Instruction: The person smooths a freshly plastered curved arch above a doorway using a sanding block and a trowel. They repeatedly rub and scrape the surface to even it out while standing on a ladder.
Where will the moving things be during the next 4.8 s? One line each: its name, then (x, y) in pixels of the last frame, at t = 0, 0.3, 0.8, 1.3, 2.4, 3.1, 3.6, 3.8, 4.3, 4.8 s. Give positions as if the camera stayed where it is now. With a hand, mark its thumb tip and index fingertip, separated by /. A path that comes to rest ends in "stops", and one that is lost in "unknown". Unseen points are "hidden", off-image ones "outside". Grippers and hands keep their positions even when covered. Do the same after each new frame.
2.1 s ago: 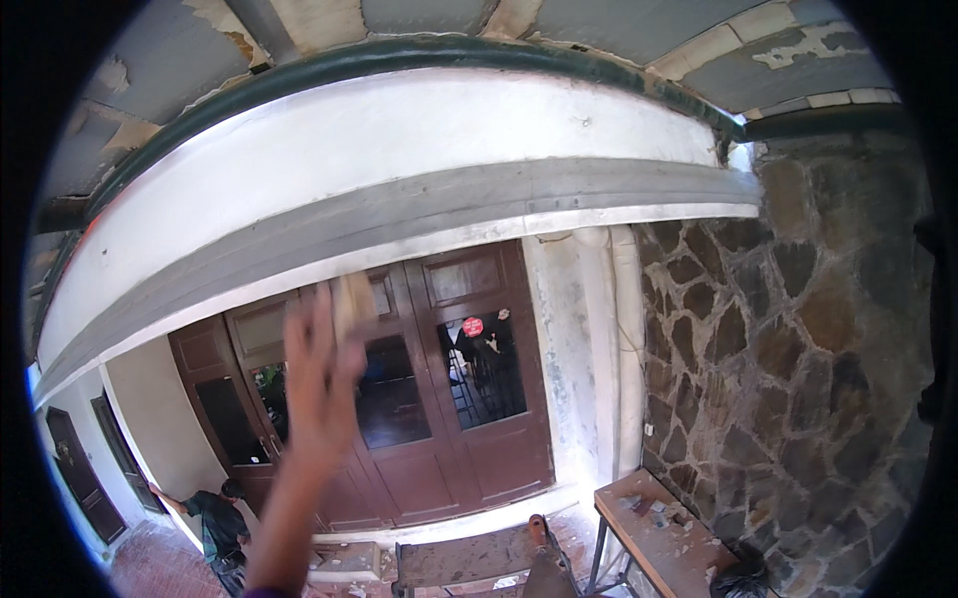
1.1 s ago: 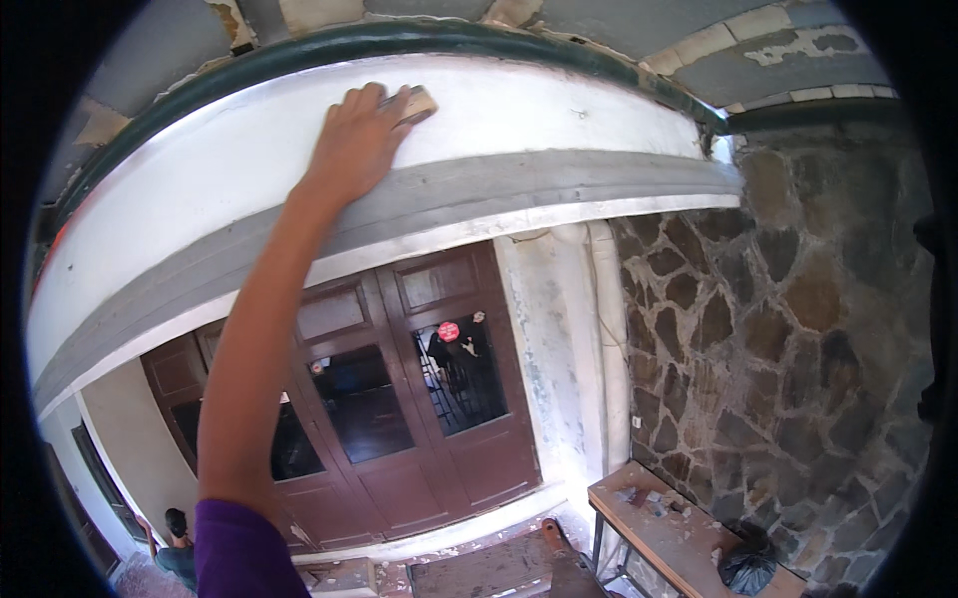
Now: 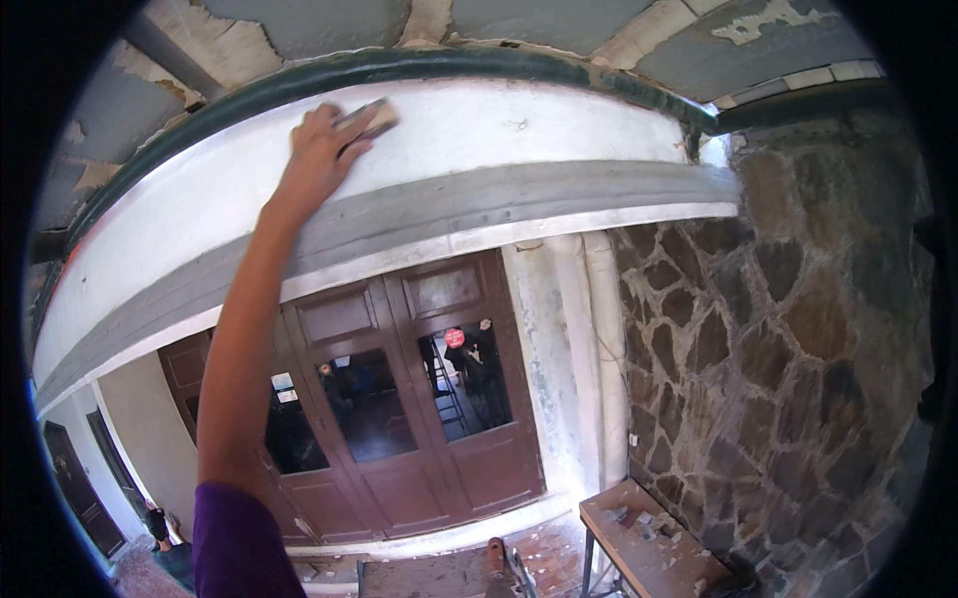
wooden sanding block wrapped in sandpaper: (367, 121) (352, 152) (371, 155) (513, 551) (496, 566) (477, 557) (486, 565) (493, 569) (410, 486) (269, 174)
left hand: (366, 144)/(377, 108) (347, 171)/(362, 130) (368, 174)/(374, 154) (499, 533)/(536, 520) (478, 568)/(500, 525) (441, 542)/(479, 528) (462, 565)/(493, 540) (476, 577)/(499, 548) (419, 510)/(410, 469) (269, 193)/(278, 166)
right hand: outside outside outside outside/(563, 559) (479, 597)/(518, 563) outside/(501, 582) outside/(507, 573) outside/(514, 575) outside/(524, 578) outside

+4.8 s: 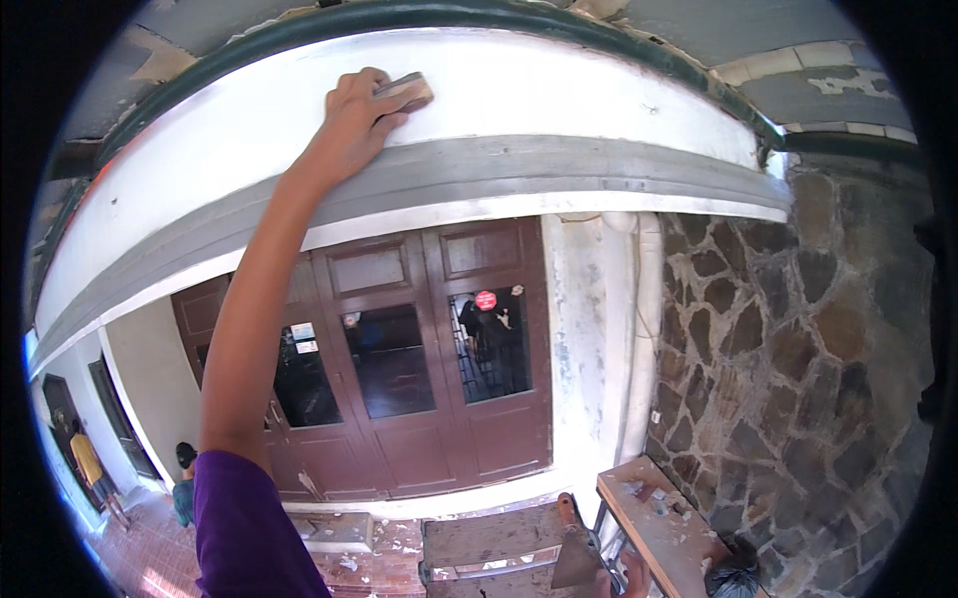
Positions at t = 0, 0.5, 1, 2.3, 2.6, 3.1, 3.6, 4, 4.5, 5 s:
wooden sanding block wrapped in sandpaper: (400, 94) (456, 67) (459, 81) (448, 73) (414, 90) (462, 63) (425, 85) (439, 94) (485, 64) (503, 95)
left hand: (397, 114)/(411, 88) (444, 90)/(462, 71) (451, 93)/(472, 76) (443, 99)/(462, 76) (421, 103)/(440, 80) (442, 92)/(467, 72) (437, 95)/(457, 73) (441, 98)/(467, 78) (468, 93)/(490, 74) (489, 103)/(513, 87)
right hand: (603, 573)/(621, 553) (601, 586)/(601, 576) (596, 590)/(598, 584) outside/(594, 581) (589, 593)/(597, 583) (592, 596)/(595, 586) (596, 594)/(599, 587) stops

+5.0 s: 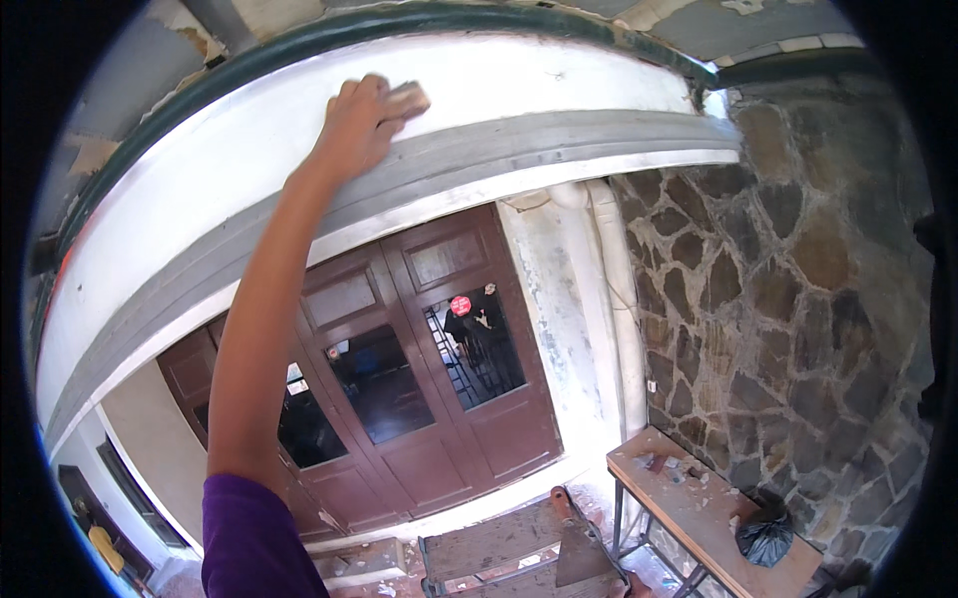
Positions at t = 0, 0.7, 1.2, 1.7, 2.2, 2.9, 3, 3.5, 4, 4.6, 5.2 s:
wooden sanding block wrapped in sandpaper: (401, 102) (443, 101) (480, 75) (493, 95) (493, 66) (475, 86) (484, 61) (469, 75) (446, 83) (446, 80) (515, 60)
left hand: (389, 113)/(410, 91) (438, 103)/(461, 86) (471, 94)/(495, 79) (481, 106)/(506, 95) (485, 80)/(512, 70) (467, 97)/(495, 85) (474, 81)/(502, 69) (453, 92)/(480, 79) (425, 97)/(453, 82) (433, 102)/(458, 85) (504, 88)/(525, 72)
right hand: (614, 580)/(615, 576) (611, 583)/(611, 573) (613, 582)/(612, 574) (610, 581)/(610, 575) (610, 581)/(611, 573) (611, 583)/(613, 574) (612, 583)/(613, 575) (613, 582)/(616, 575) (620, 579)/(619, 574) (611, 584)/(615, 578) (591, 594)/(598, 574)

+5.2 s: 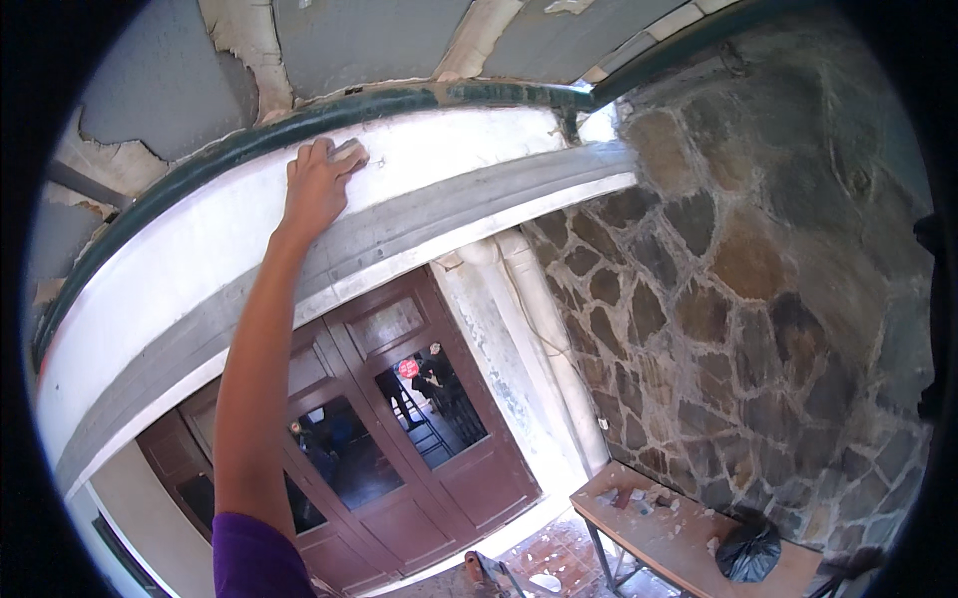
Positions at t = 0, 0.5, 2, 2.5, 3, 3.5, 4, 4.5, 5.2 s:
wooden sanding block wrapped in sandpaper: (346, 154) (364, 173) (439, 173) (480, 324) (393, 548) (439, 544) stops
metal scraper with orange handle: (481, 583) (481, 583) (481, 583) (481, 583) (481, 583) (501, 597) (402, 356) (390, 203) (409, 194)
left hand: (340, 186)/(358, 164) (353, 191)/(377, 168) (445, 192)/(416, 169) (474, 359)/(458, 313) (407, 552)/(389, 537) (445, 547)/(426, 529) (443, 545)/(426, 532) (445, 551)/(427, 537) (448, 552)/(429, 538)
right hand: outside outside outside outside outside/(555, 595) (504, 589)/(489, 587) (411, 422)/(410, 368) (390, 235)/(400, 203) (414, 211)/(415, 191)

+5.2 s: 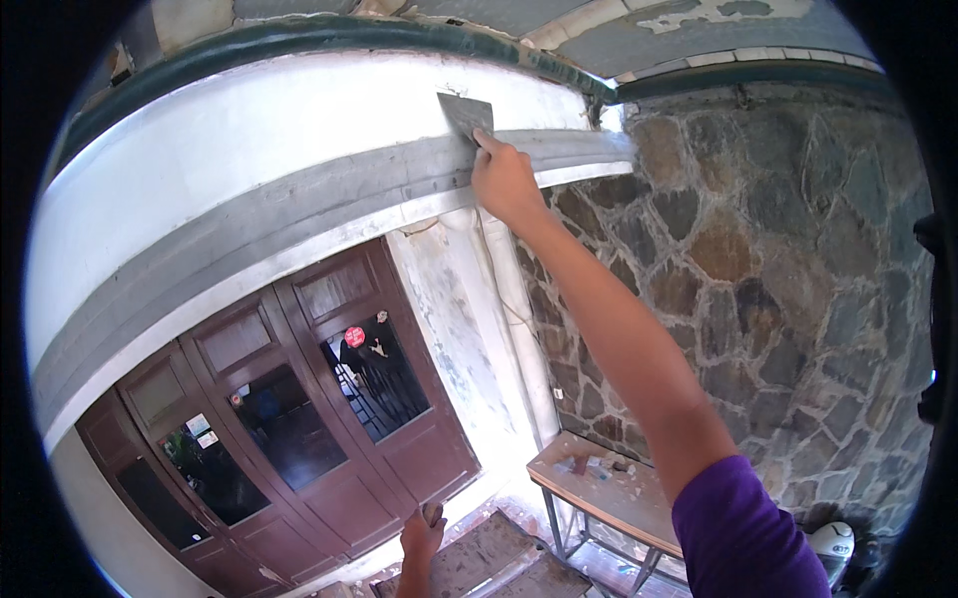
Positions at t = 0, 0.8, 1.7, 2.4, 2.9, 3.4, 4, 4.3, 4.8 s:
metal scraper with orange handle: (476, 135) (473, 120) (438, 128) (403, 135) (415, 103) (428, 97) (444, 94) (444, 121) (435, 125)
right hand: (482, 151)/(478, 134) (480, 130)/(473, 115) (427, 163)/(435, 155) (398, 153)/(407, 154) (399, 145)/(404, 161) (410, 119)/(414, 127) (399, 103)/(400, 112) (435, 116)/(428, 128) (430, 136)/(433, 147)

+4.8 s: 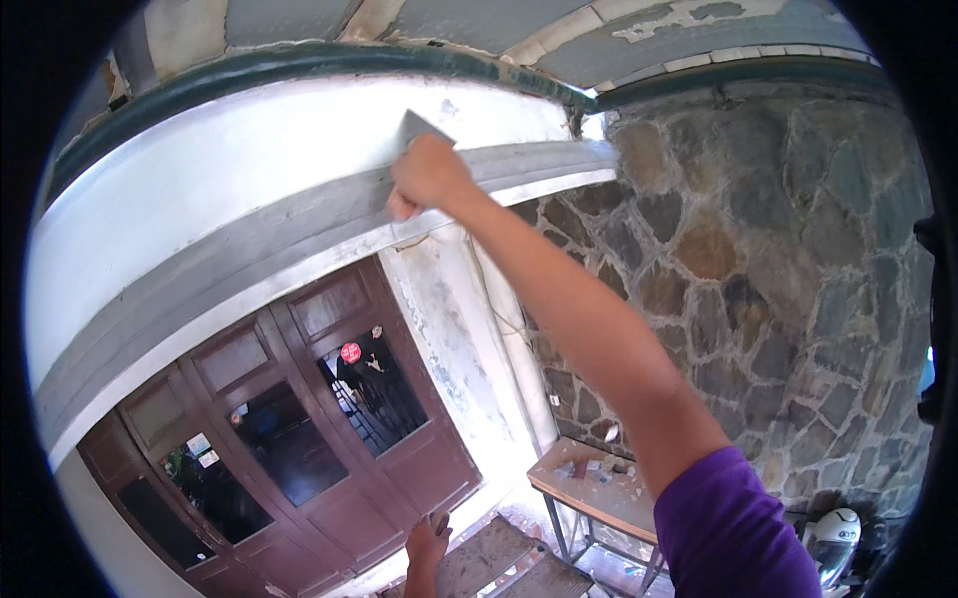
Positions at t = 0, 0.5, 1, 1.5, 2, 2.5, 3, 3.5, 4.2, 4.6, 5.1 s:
wooden sanding block wrapped in sandpaper: (439, 523) (438, 525) (434, 518) (452, 556) outside stops
metal scraper with orange handle: (421, 145) (435, 131) (641, 336) (662, 420) (672, 480) (400, 203) (397, 202) (441, 152) (443, 152) (436, 141) (437, 150)
left hand: (452, 530)/(429, 515) (451, 532)/(428, 515) (446, 523)/(423, 504) outside/(457, 582) outside/(460, 577) stops
right hand: (416, 155)/(419, 166) (417, 145)/(419, 151) (641, 372)/(642, 338) outside (667, 511)/(673, 487) (418, 227)/(410, 202) (412, 231)/(402, 203) (469, 188)/(451, 155) (448, 172)/(446, 153) (441, 164)/(442, 150) (434, 163)/(439, 161)

